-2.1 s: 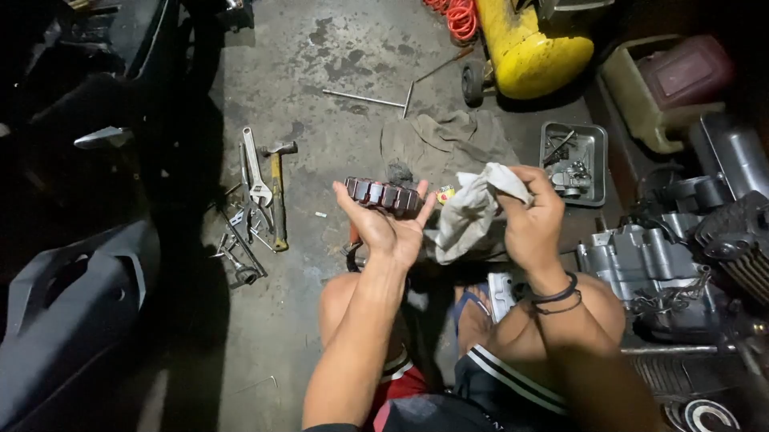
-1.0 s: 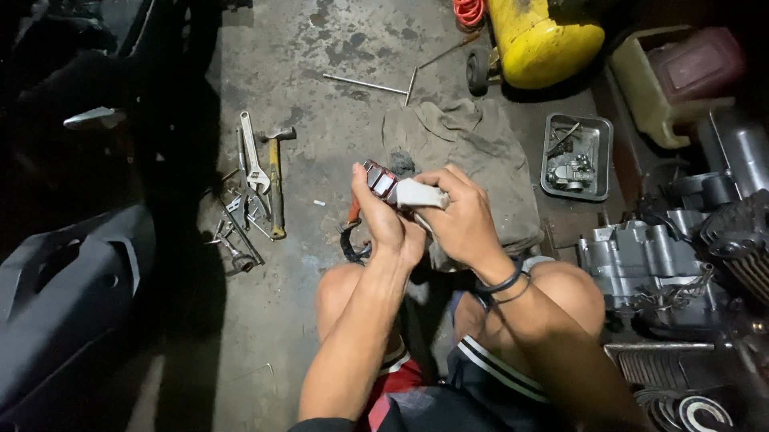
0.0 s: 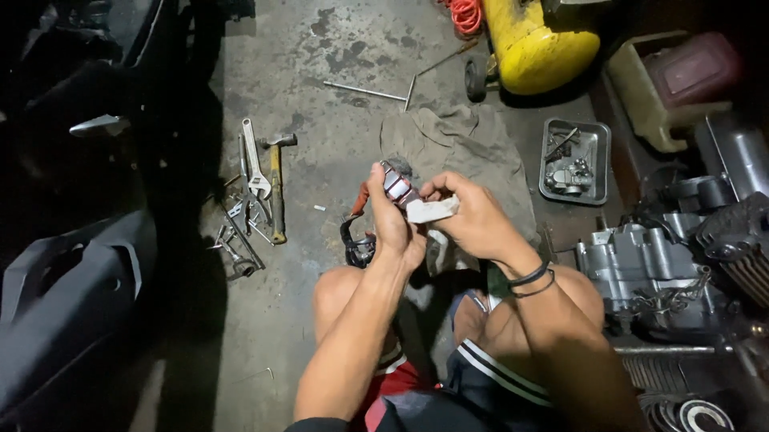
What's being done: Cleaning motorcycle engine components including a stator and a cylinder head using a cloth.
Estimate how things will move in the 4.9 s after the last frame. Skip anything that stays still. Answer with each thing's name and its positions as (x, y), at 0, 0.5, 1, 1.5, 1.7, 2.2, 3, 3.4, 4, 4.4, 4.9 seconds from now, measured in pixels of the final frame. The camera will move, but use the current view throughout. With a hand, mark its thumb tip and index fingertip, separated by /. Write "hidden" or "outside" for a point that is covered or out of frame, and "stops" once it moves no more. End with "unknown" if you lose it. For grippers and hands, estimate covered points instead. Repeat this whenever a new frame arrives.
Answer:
copper-wound stator with wiring harness: (399, 190) (401, 194) (387, 192) (384, 190) (379, 192) (390, 191) (403, 169) (391, 180) (370, 170) (364, 172) (378, 184)
white cloth: (433, 214) (459, 204) (433, 214) (426, 210) (453, 208) (417, 221) (427, 215) (467, 203) (411, 189) (407, 184) (440, 197)
left hand: (382, 164)/(399, 191) (371, 162)/(400, 182) (338, 171)/(394, 171) (344, 180)/(391, 181) (325, 179)/(388, 175) (333, 182)/(392, 165) (369, 160)/(396, 161) (358, 158)/(386, 157) (364, 164)/(403, 165) (361, 168)/(390, 181) (353, 170)/(375, 165)
right hand: (424, 218)/(425, 197) (460, 185)/(467, 167) (425, 208)/(428, 200) (422, 197)/(428, 197) (457, 185)/(461, 175) (401, 215)/(403, 177) (409, 194)/(414, 183) (489, 163)/(486, 142) (372, 273)/(396, 188) (366, 276)/(394, 183) (444, 226)/(452, 190)

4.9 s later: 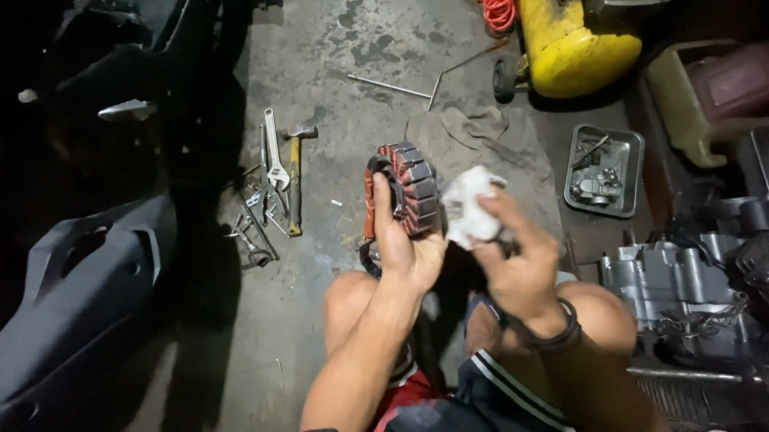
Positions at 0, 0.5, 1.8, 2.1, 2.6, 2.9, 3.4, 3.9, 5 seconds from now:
copper-wound stator with wiring harness: (405, 188) (452, 196) (451, 227) (449, 226) (441, 214) (431, 207) (429, 201) (457, 212) (462, 234)
white cloth: (470, 206) (486, 192) (510, 224) (507, 227) (479, 202) (473, 206) (489, 234) (516, 214) (509, 226)
left hand: (381, 172)/(402, 168) (448, 198)/(465, 191) (440, 229)/(453, 240) (439, 229)/(452, 239) (427, 213)/(446, 218) (416, 201)/(434, 210) (419, 201)/(416, 199) (451, 240)/(438, 213) (438, 235)/(451, 214)
right hand: (472, 237)/(483, 200) (448, 242)/(495, 184) (519, 244)/(522, 239) (522, 239)/(519, 240) (482, 222)/(459, 219) (464, 231)/(452, 225) (527, 226)/(508, 193) (485, 220)/(494, 187) (495, 258)/(498, 265)

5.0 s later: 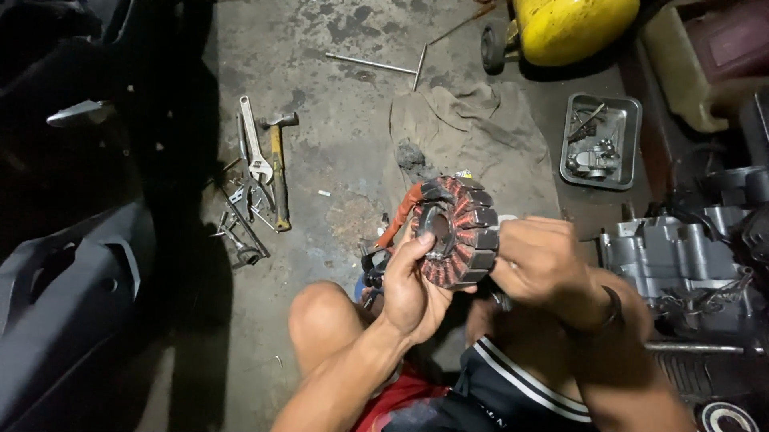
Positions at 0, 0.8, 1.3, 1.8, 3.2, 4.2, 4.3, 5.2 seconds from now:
copper-wound stator with wiring harness: (454, 232) (449, 232) (444, 228) (419, 226) (441, 218) (443, 214) (443, 209) (448, 215)
white cloth: (505, 223) hidden hidden (471, 269) (523, 145) stops
left hand: (429, 234)/(441, 209) (428, 235)/(436, 219) (425, 232)/(432, 218) (404, 229)/(410, 214) (435, 244)/(395, 191) (423, 254)/(411, 204) (420, 250)/(416, 198) (447, 252)/(431, 211)
right hand: (491, 257)/(494, 262) (482, 256)/(499, 263) (480, 255)/(474, 257) (486, 227)/(472, 219) (463, 220)/(458, 152) (481, 199)/(460, 166) (483, 189)/(455, 163) (497, 185)/(466, 163)

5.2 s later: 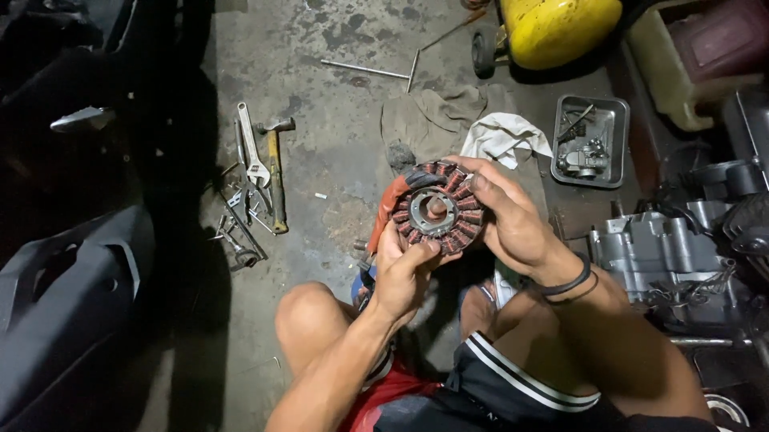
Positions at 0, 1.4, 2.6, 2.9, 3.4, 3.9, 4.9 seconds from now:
copper-wound stator with wiring harness: (436, 209) (441, 219) (450, 225) (451, 207) (433, 177) (428, 190) (411, 181)
left hand: (435, 245)/(421, 206) (425, 257)/(391, 195) (449, 259)/(410, 185) (447, 240)/(417, 203) (357, 280)/(279, 242) (386, 234)/(322, 219) (304, 233)/(292, 211)
right hand: (481, 178)/(453, 158) (449, 213)/(445, 163) (439, 226)/(437, 186) (441, 198)/(450, 158) (452, 134)/(452, 110) (449, 151)/(418, 148) (441, 149)/(412, 125)

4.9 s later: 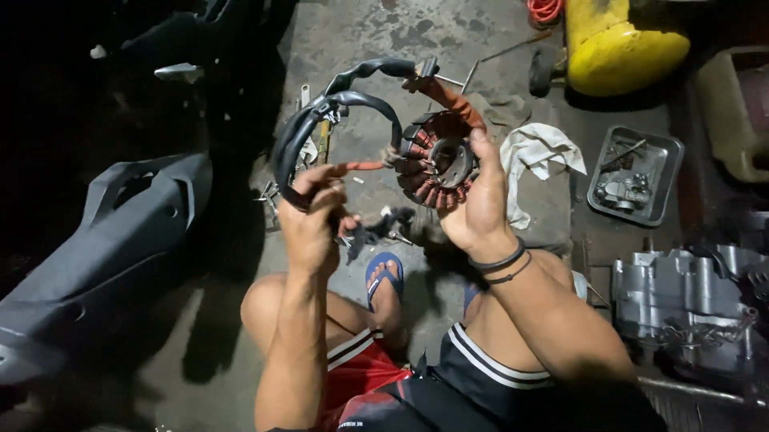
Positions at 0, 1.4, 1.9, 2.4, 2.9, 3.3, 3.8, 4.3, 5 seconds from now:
copper-wound stator with wiring harness: (442, 160) (317, 202) (320, 205) (338, 204) (348, 199) (314, 208) (320, 155) (385, 121) (408, 117)
white cloth: (535, 158) (535, 158) (535, 158) (535, 158) (535, 158) (535, 158) (518, 168) (602, 156) (457, 153)
left hand: (342, 186)/(336, 167) (291, 222)/(298, 228) (293, 220)/(301, 224) (314, 211)/(318, 204) (329, 209)/(332, 206) (292, 228)/(298, 224) (292, 161)/(316, 135) (352, 120)/(379, 111) (384, 125)/(401, 136)
right hand: (474, 134)/(454, 111) (357, 180)/(347, 158) (359, 213)/(350, 165) (372, 218)/(363, 167) (380, 210)/(373, 163) (484, 175)/(498, 150) (510, 172)/(523, 171) (644, 164)/(646, 166) (463, 206)/(449, 189)

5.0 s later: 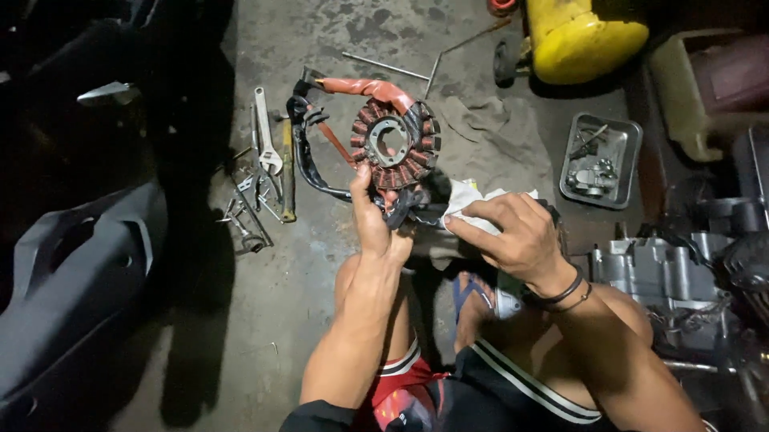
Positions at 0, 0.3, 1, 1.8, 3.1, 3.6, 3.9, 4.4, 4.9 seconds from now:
copper-wound stator with wiring harness: (394, 143) (352, 155) (295, 183) (273, 150) outside outside outside outside hidden
white cloth: (473, 205) (419, 216) (370, 230) (453, 216) outside (254, 3) outside outside (273, 43)
left hand: (369, 154)/(387, 163) (328, 169)/(344, 178) (270, 198)/(287, 202) (244, 176)/(267, 177) outside outside outside outside (297, 51)/(294, 46)
right hand: (466, 239)/(447, 220) (436, 250)/(417, 238) (391, 246)/(398, 229) (471, 169)/(471, 136) outside outside outside outside (307, 47)/(297, 39)

